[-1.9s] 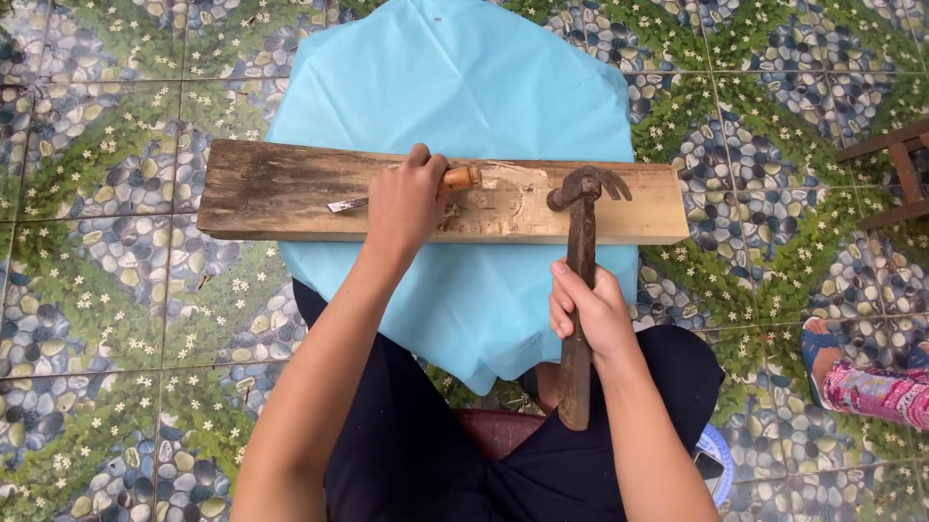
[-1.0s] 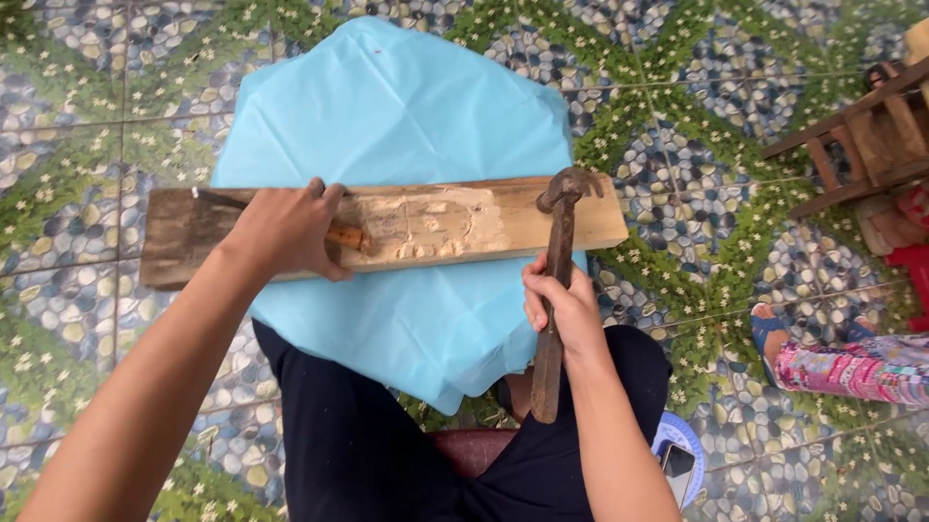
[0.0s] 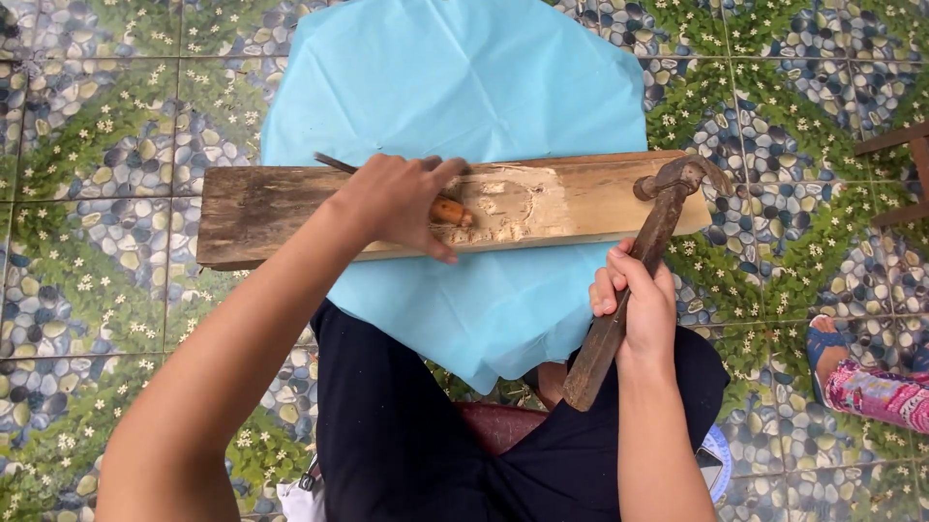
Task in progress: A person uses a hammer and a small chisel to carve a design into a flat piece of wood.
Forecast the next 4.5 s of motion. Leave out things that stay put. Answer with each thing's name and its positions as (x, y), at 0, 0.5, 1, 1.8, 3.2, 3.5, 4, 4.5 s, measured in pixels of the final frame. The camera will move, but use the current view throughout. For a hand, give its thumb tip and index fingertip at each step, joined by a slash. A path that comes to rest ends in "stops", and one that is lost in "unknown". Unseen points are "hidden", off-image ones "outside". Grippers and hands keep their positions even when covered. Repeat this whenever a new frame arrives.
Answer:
claw hammer with wooden handle: (644, 258) (665, 259) (661, 255) (684, 267) (616, 362) (558, 357) (562, 337) (541, 315)
small chisel with orange wooden handle: (399, 190) (425, 168) (441, 172) (386, 120) (452, 224) (457, 223) (450, 211) (454, 197)
carved wooden plank: (456, 207) (452, 187) (467, 185) (448, 180) stops
left hand: (450, 261)/(457, 163) (456, 242)/(476, 132) (461, 241)/(488, 149) (434, 84)/(428, 116) (479, 177)/(470, 229) (486, 182)/(485, 224) (478, 177)/(471, 222) (488, 176)/(475, 208)
right hand: (616, 252)/(623, 249) (631, 260)/(637, 257) (629, 259)/(636, 253) (657, 273)/(647, 261) (559, 402)/(556, 408) (511, 396)/(509, 396) (522, 373)/(520, 383) (503, 348)/(505, 359)

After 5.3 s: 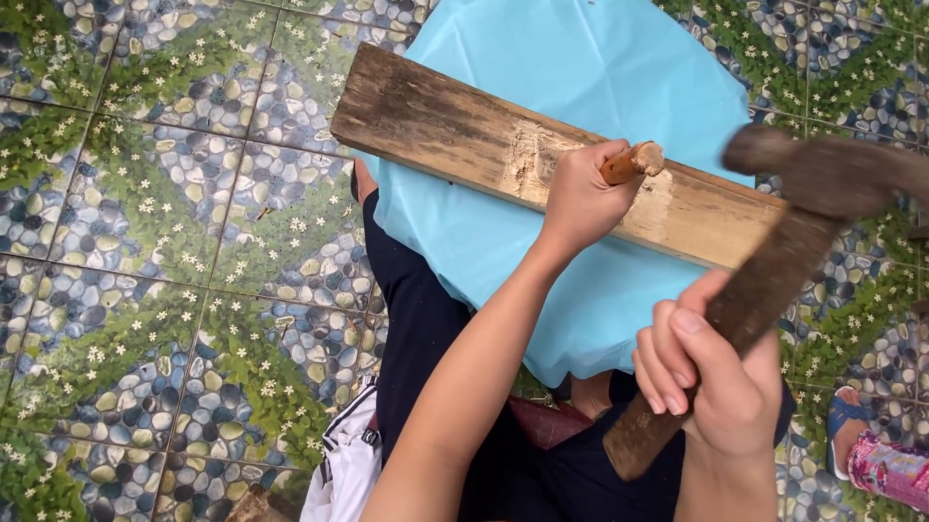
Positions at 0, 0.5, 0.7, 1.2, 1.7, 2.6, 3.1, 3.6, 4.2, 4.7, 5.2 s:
claw hammer with wooden handle: (762, 283) (767, 290) (723, 283) (707, 290) (831, 198) (924, 197) outside (925, 228) (837, 287) (756, 212) (726, 211)
small chisel with orange wooden handle: (599, 174) (599, 171) (598, 172) (591, 176) (495, 159) (596, 108) (591, 115) (592, 117) (585, 116) (600, 122) (594, 122)
left hand: (639, 174)/(613, 191) (635, 175)/(613, 189) (632, 177)/(615, 188) (626, 177)/(605, 195) (505, 114)/(502, 159) (663, 73)/(603, 108) (654, 89)/(594, 114) (652, 93)/(593, 127) (655, 99)/(597, 132) (663, 110)/(613, 137) (658, 110)/(631, 138)
right hand: (683, 319)/(684, 320) (668, 333)/(673, 336) (655, 331)/(659, 337) (661, 319)/(658, 326) (816, 198)/(805, 195) (914, 211)/(883, 170) (908, 215)/(895, 175) (820, 298)/(825, 252) (748, 350)/(754, 303) (695, 258)/(687, 230) (683, 242)/(674, 226)

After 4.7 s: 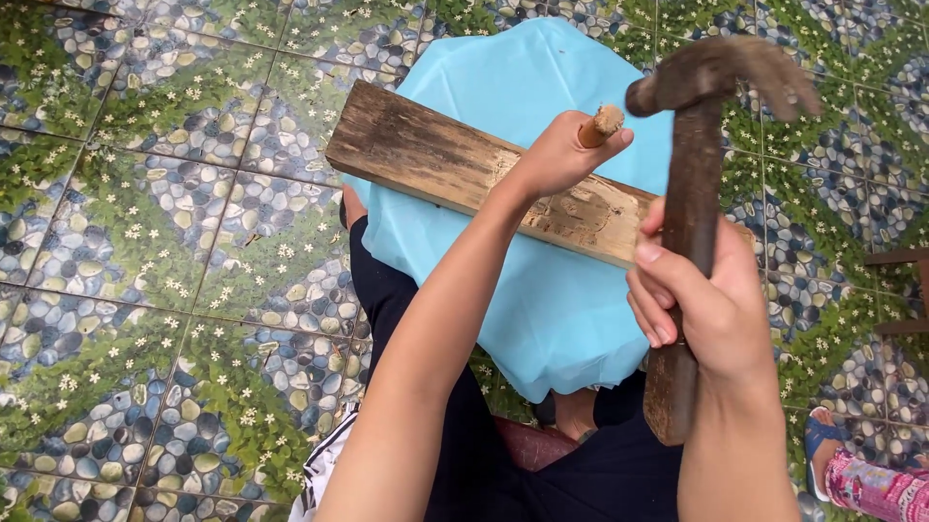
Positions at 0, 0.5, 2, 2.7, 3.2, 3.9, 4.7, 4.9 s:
claw hammer with wooden handle: (692, 210) (673, 214) (733, 181) (665, 190) (668, 189) (667, 191) (664, 189) (660, 191)
small chisel with orange wooden handle: (572, 149) (567, 149) (561, 153) (550, 197) (534, 200) (530, 152) (524, 177) (524, 179)
left hand: (625, 138)/(584, 162) (620, 139)/(599, 163) (619, 142)/(577, 167) (598, 180)/(546, 213) (565, 178)/(544, 222) (545, 158)/(560, 161) (539, 173)/(542, 167) (540, 183)/(539, 175)
right hand: (648, 251)/(640, 228) (640, 242)/(632, 228) (701, 191)/(698, 193) (637, 199)/(644, 202) stops

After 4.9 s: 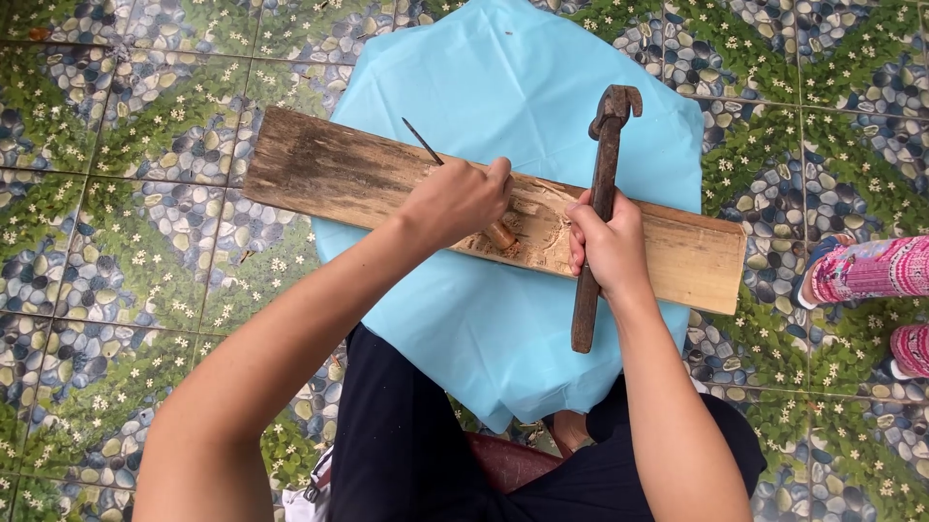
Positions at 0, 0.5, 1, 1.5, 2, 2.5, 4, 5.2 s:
small chisel with orange wooden handle: (464, 188) (464, 189) (455, 195) (449, 186) (451, 191) (452, 184) (471, 190) (440, 172)
left hand: (481, 192)/(481, 182) (475, 192)/(482, 182) (472, 196)/(467, 186) (465, 192)/(461, 181) (479, 205)/(464, 189) (478, 205)/(464, 186) (484, 200)/(477, 188) (485, 193)/(470, 176)

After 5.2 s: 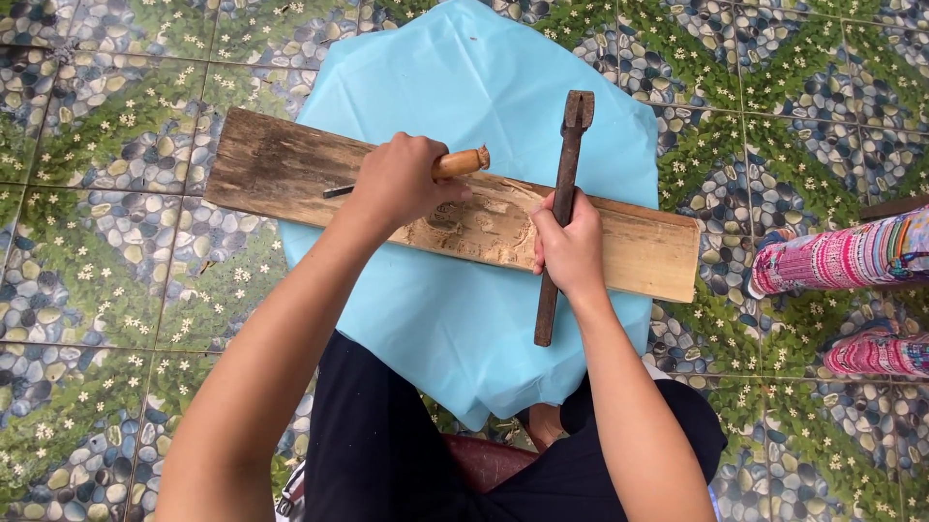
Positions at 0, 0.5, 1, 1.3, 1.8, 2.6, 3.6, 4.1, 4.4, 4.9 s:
small chisel with orange wooden handle: (409, 174) (403, 157) (414, 183) (409, 185) (411, 181) (430, 175) (433, 178) (402, 119) (408, 121) (417, 143)
left hand: (455, 194)/(440, 177) (432, 168)/(426, 155) (438, 201)/(436, 184) (434, 213)/(429, 187) (429, 196)/(423, 190) (447, 195)/(444, 166) (452, 205)/(445, 181) (419, 108)/(442, 65) (451, 89)/(423, 142) (456, 108)/(426, 157)

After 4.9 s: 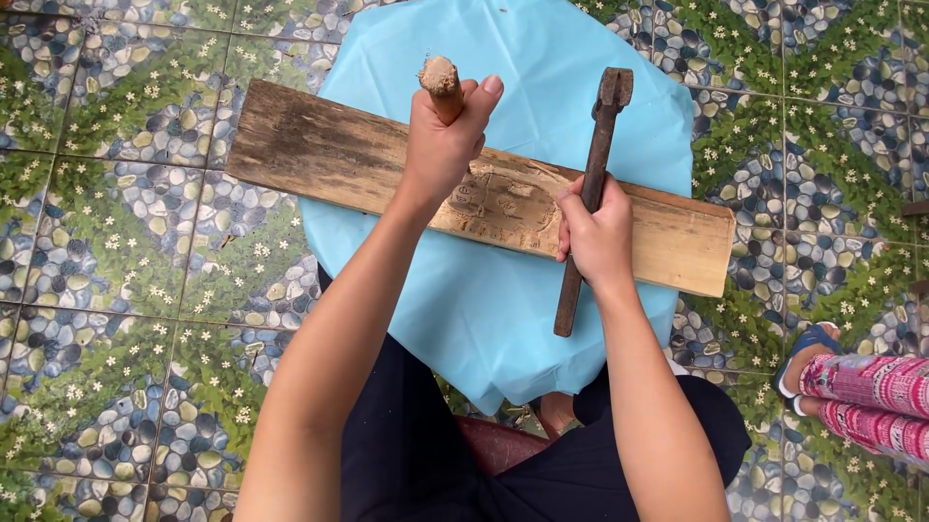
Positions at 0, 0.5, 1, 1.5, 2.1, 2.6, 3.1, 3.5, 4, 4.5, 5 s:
claw hammer with wooden handle: (592, 183) (594, 184) (596, 186) (542, 236) (494, 210) (449, 227) (453, 216) (426, 232) (454, 221) (579, 205) (602, 214)
small chisel with orange wooden handle: (451, 119) (448, 127) (435, 127) (438, 149) (436, 143) (437, 141) (450, 137) (435, 140) (446, 139) (385, 145) (401, 148)
left hand: (493, 83)/(459, 134) (481, 92)/(460, 143) (468, 91)/(446, 135) (473, 97)/(447, 161) (471, 108)/(455, 151) (474, 118)/(477, 118) (478, 112)/(485, 133) (475, 111)/(468, 137) (480, 115)/(489, 122) (389, 94)/(395, 150) (425, 99)/(418, 157)
right hand: (564, 195)/(572, 194) (564, 195)/(571, 194) (567, 196)/(573, 197) (487, 288)/(492, 302) (465, 269)/(476, 277) (432, 278)/(440, 277) (430, 260)/(439, 258) (407, 287)/(421, 285) (433, 267)/(441, 266) (545, 221)/(546, 224) (561, 238)/(565, 237)

